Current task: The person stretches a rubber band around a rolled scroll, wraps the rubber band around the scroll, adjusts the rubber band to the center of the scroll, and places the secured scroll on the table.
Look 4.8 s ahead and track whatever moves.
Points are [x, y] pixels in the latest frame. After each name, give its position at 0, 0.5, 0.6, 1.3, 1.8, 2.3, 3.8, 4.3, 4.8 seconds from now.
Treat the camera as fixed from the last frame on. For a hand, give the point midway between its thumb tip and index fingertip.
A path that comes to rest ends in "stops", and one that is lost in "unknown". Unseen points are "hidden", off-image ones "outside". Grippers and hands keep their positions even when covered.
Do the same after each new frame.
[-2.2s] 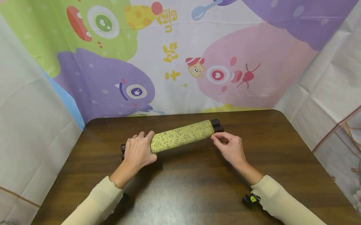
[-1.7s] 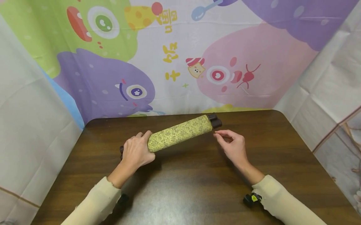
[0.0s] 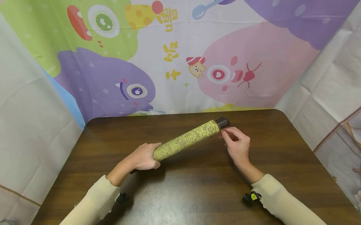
rolled yellow brocade scroll: [179, 144] [180, 143] [180, 143] [177, 142] [176, 139] [177, 138] stops
left hand: [160, 153] [159, 152] [159, 152] [156, 150] [156, 149] [156, 146] [156, 140] stops
right hand: [217, 130] [218, 133] [218, 133] [216, 134] [213, 134] [210, 135] [210, 132] [214, 130] [214, 134]

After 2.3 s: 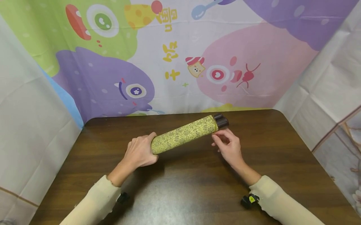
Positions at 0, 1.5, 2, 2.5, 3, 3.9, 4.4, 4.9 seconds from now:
thin rubber band: [215, 124] [218, 122] [218, 122] [219, 125] [212, 123] [213, 133] [215, 136] [215, 138]
left hand: [155, 146] [155, 140] [155, 140] [155, 140] [151, 141] [148, 141] [151, 141] [152, 141]
right hand: [209, 135] [209, 132] [213, 130] [213, 134] [219, 129] [217, 130] [215, 134] [213, 137]

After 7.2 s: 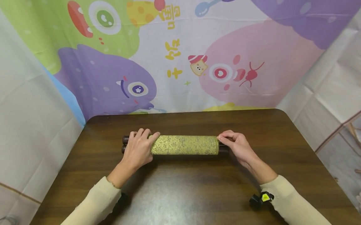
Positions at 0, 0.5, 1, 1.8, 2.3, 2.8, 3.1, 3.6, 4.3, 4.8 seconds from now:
rolled yellow brocade scroll: [176, 145] [177, 146] [176, 146] [177, 150] [180, 155] [179, 148] [178, 146] [180, 146] [184, 144] [185, 145]
thin rubber band: [217, 144] [220, 148] [219, 147] [221, 153] [225, 162] [221, 149] [219, 144] [221, 145] [227, 143] [228, 144]
right hand: [214, 137] [212, 138] [213, 134] [213, 136] [216, 134] [214, 136] [209, 140] [214, 143] [219, 142] [219, 141]

